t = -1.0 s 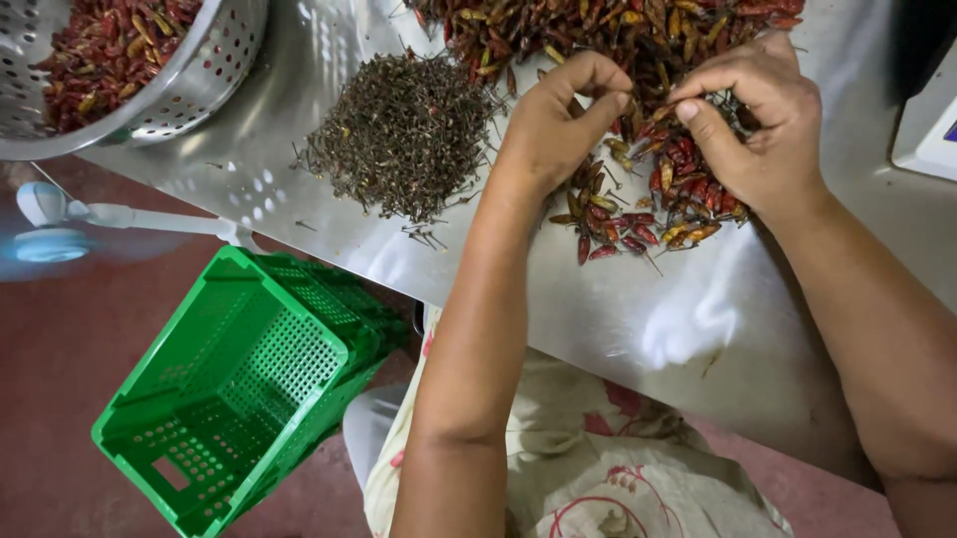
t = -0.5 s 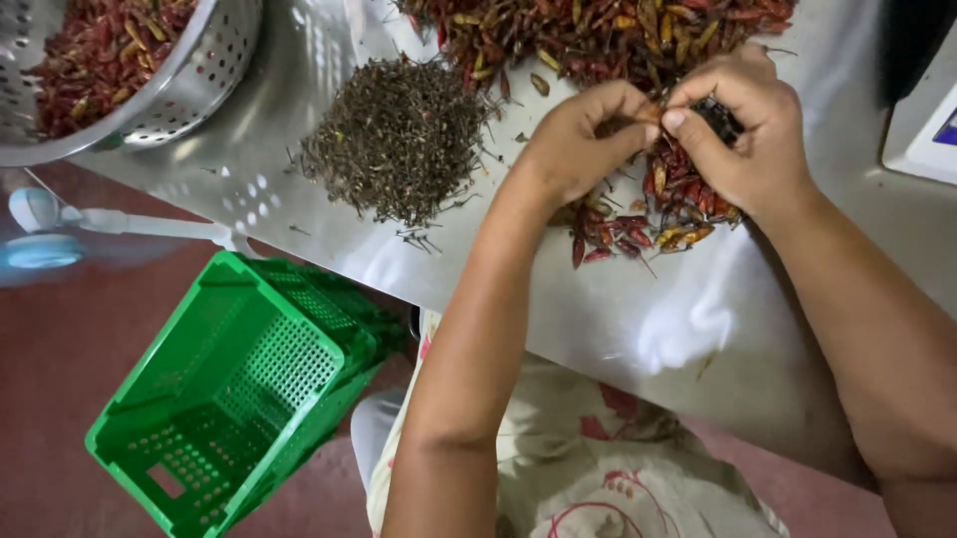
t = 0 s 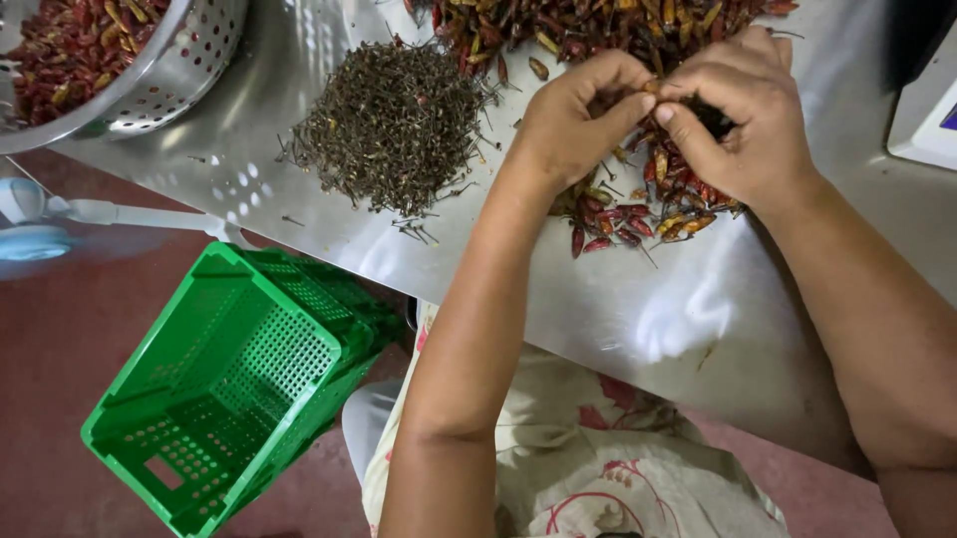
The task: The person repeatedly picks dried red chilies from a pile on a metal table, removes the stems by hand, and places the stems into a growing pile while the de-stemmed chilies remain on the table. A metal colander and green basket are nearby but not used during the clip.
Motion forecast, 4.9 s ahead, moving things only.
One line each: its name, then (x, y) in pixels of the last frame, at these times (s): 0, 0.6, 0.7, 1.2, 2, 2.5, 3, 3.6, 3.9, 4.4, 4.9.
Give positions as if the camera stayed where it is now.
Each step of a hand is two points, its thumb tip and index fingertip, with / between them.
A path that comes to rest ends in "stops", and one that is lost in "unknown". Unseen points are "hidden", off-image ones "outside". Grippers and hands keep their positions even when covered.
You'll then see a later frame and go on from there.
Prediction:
orange dried chili: (650, 88) (676, 57) (674, 57) (662, 66) (648, 106) hidden hidden hidden hidden hidden hidden
red dried chili: hidden hidden hidden hidden (759, 29) (759, 29) (774, 24) (763, 17) (693, 56) (686, 74) (683, 84)
left hand: (651, 100)/(650, 102) (654, 86)/(640, 84) (657, 86)/(641, 83) (661, 80)/(642, 73) (651, 102)/(641, 110) outside (544, 84)/(561, 60) (612, 35)/(622, 11) (647, 90)/(656, 81) (662, 94)/(664, 97) (652, 94)/(662, 91)
right hand: (659, 96)/(666, 102) (693, 50)/(702, 60) (690, 51)/(699, 61) (674, 67)/(684, 81) (652, 106)/(654, 115) (764, 18)/(768, 26) (769, 56)/(769, 29) (749, 32)/(738, 34) (676, 93)/(680, 59) (677, 78)/(675, 86) (680, 83)/(676, 96)

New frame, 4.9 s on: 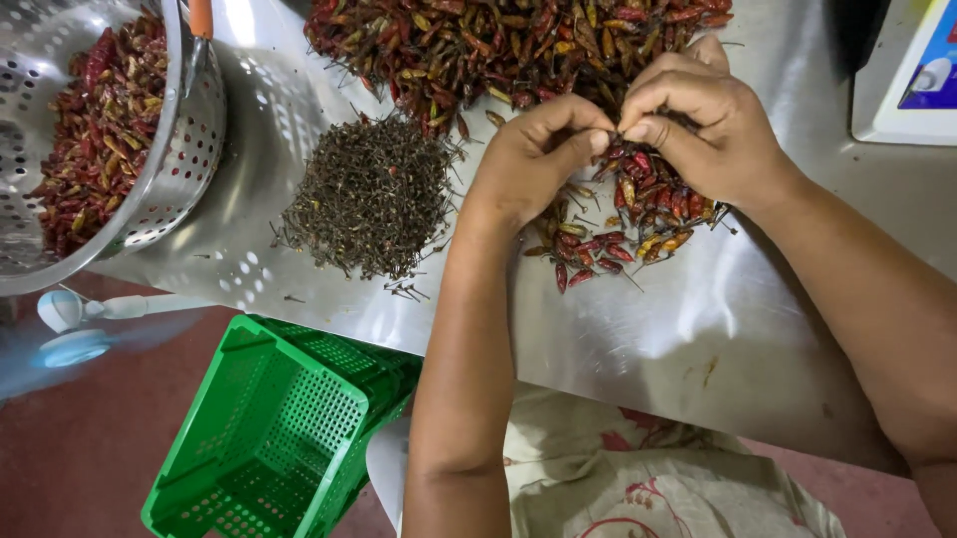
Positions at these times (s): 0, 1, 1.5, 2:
brownish dried chili: hidden hidden (597, 118) (615, 108)
left hand: (601, 133)/(609, 130) (559, 147)/(554, 138) (594, 139)/(586, 141) (576, 111)/(574, 118)
right hand: (625, 118)/(625, 130) (637, 110)/(624, 114) (612, 127)/(603, 111) (626, 103)/(627, 107)

